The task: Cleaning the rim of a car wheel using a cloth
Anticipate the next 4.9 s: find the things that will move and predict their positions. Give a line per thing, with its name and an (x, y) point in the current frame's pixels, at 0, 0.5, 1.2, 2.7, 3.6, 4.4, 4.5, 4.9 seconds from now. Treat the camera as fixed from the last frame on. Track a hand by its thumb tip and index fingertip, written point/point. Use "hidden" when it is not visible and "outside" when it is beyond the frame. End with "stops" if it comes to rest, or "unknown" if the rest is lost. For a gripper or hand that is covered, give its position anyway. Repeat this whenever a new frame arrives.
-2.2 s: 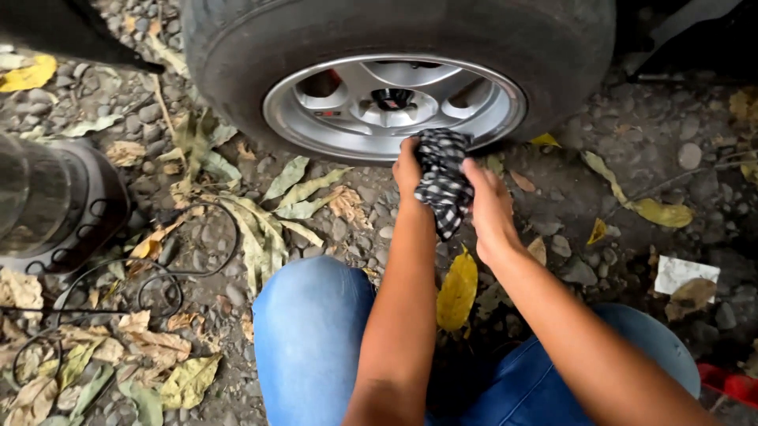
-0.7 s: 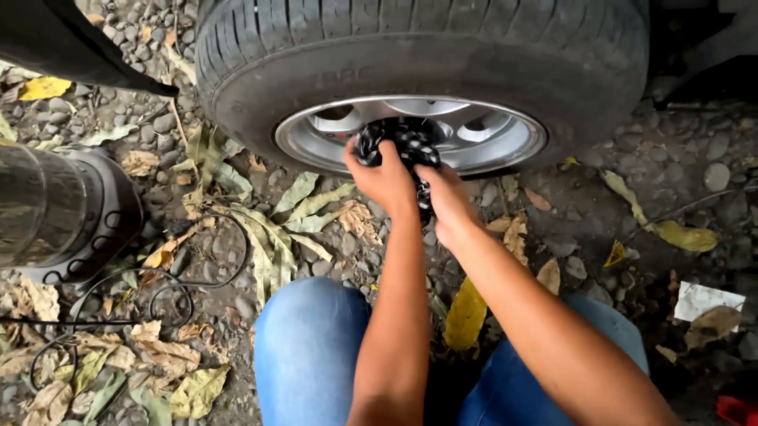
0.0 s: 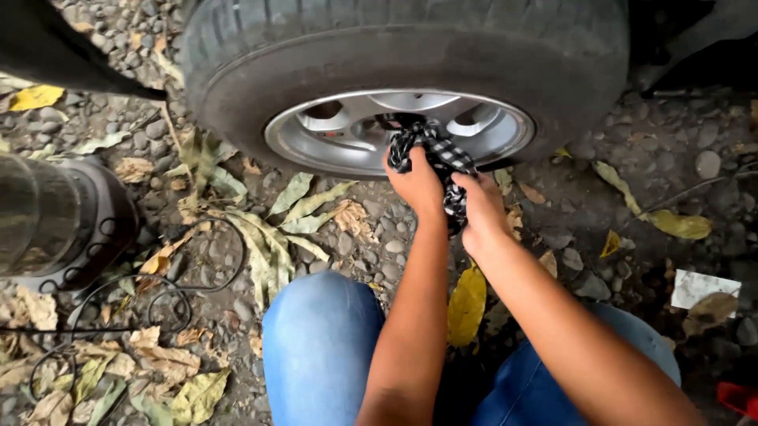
black and white checkered cloth: (438, 160) (400, 166) (448, 157) (435, 155) (364, 150) (384, 155) (417, 146) (349, 148)
left hand: (418, 148)/(394, 147) (350, 152)/(371, 170) (421, 124)/(413, 131) (432, 145)/(412, 142) (332, 129)/(310, 127) (401, 153)/(387, 156) (428, 158)/(410, 157) (324, 141)/(312, 145)
right hand: (450, 168)/(455, 169) (436, 166)/(435, 164) (477, 143)/(459, 159) (444, 175)/(431, 184) (365, 164)/(362, 175) (397, 177)/(379, 189) (420, 171)/(404, 179) (366, 169)/(371, 193)

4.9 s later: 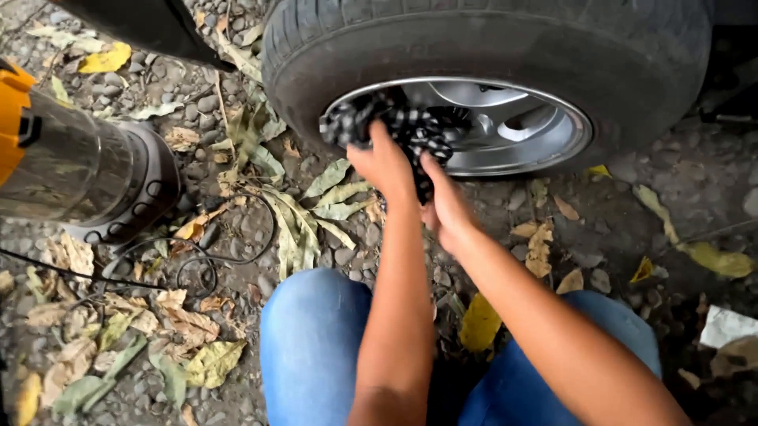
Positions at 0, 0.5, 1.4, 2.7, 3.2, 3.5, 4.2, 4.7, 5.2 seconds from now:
black and white checkered cloth: (405, 134) (432, 125) (455, 118) (552, 152) (534, 153) (510, 187) (474, 177) (420, 174) (504, 178)
left hand: (384, 123)/(368, 126) (411, 105)/(400, 101) (464, 122)/(443, 123) (567, 133)/(534, 161) (557, 155)/(532, 169) (502, 157)/(488, 168) (461, 166)/(453, 177) (408, 171)/(403, 181) (490, 157)/(482, 171)
right hand: (419, 156)/(417, 182) (439, 137)/(429, 154) (493, 134)/(495, 146) (548, 173)/(534, 198) (551, 185)/(533, 209) (519, 194)/(519, 217) (481, 189)/(506, 203) (431, 197)/(451, 201) (510, 196)/(516, 209)

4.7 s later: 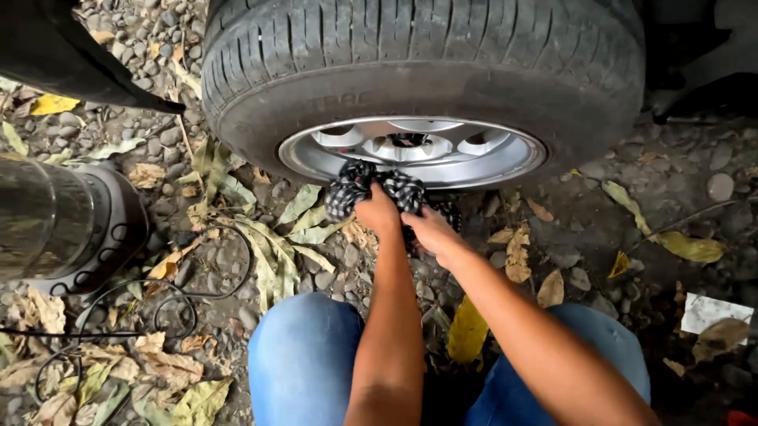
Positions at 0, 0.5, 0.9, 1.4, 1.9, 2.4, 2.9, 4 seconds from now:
black and white checkered cloth: (388, 189) (470, 186) (396, 190) (312, 177) (397, 159) (479, 172) (517, 217) (392, 204)
left hand: (377, 186)/(375, 196) (456, 166)/(451, 179) (383, 175)/(382, 185) (282, 174)/(288, 160) (361, 160)/(366, 141) (478, 171)/(480, 169) (514, 173)/(501, 186) (373, 165)/(382, 180)
right hand: (398, 214)/(421, 213) (475, 206)/(483, 217) (407, 205)/(415, 206) (378, 206)/(381, 202) (428, 202)/(474, 175) (538, 202)/(542, 204) (500, 229)/(503, 244) (438, 182)/(437, 193)

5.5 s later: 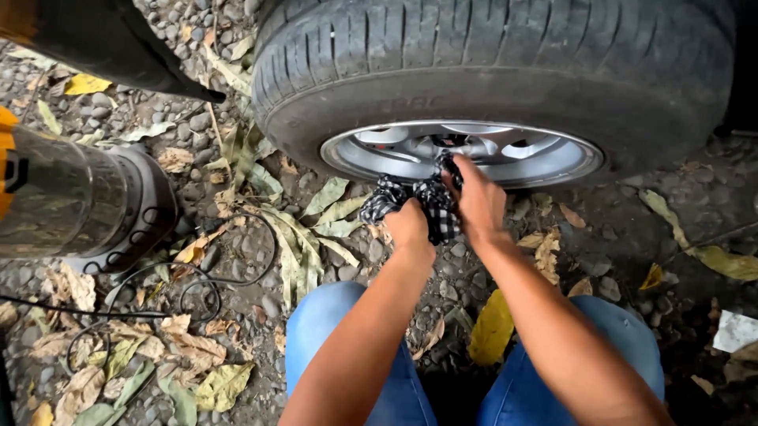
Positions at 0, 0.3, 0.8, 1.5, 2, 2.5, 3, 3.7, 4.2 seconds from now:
black and white checkered cloth: (424, 199) (417, 195) (423, 195) (407, 183) (392, 183) (381, 173) (386, 168) (423, 188) (433, 183)
left hand: (421, 194)/(413, 201) (417, 191)/(407, 202) (424, 189)/(412, 196) (393, 188)/(390, 194) (377, 178)/(369, 189) (364, 180)/(362, 191) (371, 172)/(361, 187) (402, 183)/(386, 202) (422, 189)/(419, 199)
right hand: (441, 171)/(450, 159) (433, 159)/(441, 155) (447, 174)/(456, 162) (434, 163)/(431, 158) (427, 151)/(427, 148) (414, 165)/(421, 147) (415, 163)/(420, 144) (456, 180)/(462, 167) (466, 184)/(472, 159)

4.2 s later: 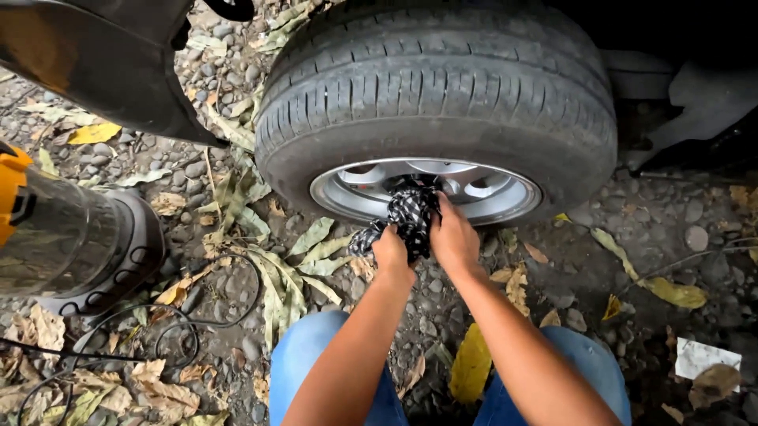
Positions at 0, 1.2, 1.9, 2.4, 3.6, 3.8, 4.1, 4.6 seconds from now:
black and white checkered cloth: (406, 215) (410, 206) (413, 212) (415, 199) (418, 211) (423, 199) (417, 187) (462, 249)
left hand: (397, 221)/(395, 231) (403, 190)/(399, 223) (410, 191)/(399, 222) (395, 191)/(411, 212) (407, 193)/(400, 209) (414, 185)/(399, 195) (442, 187)/(426, 187) (467, 215)/(445, 228)
right hand: (433, 214)/(439, 194) (430, 199)/(435, 184) (433, 206)/(435, 197) (434, 199)/(449, 175) (437, 207)/(448, 198) (446, 197)/(454, 195) (446, 214)/(447, 218) (483, 227)/(471, 234)

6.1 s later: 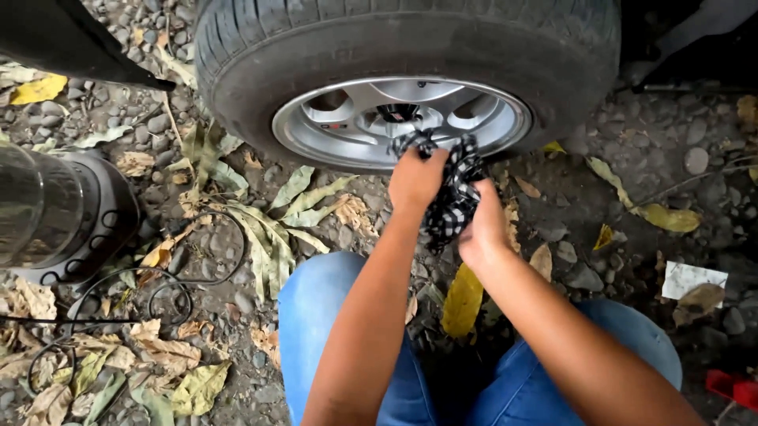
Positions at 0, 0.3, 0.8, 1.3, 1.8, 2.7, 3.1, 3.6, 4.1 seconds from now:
black and white checkered cloth: (450, 189) (455, 179) (446, 176) (451, 177) (450, 177) (441, 187) (434, 189) (418, 193) (417, 194)
left hand: (447, 151)/(429, 161) (450, 150)/(434, 153) (413, 139)/(423, 160) (432, 146)/(422, 144) (435, 144)/(422, 129) (420, 158)/(409, 134) (415, 156)/(406, 133) (395, 158)/(381, 133) (390, 158)/(377, 131)
right hand: (469, 173)/(451, 179) (473, 175)/(456, 179) (469, 178)/(453, 185) (465, 181)/(452, 186) (466, 172)/(448, 174) (454, 181)/(443, 185) (452, 182)/(437, 189) (433, 186)/(425, 195) (430, 185)/(424, 192)

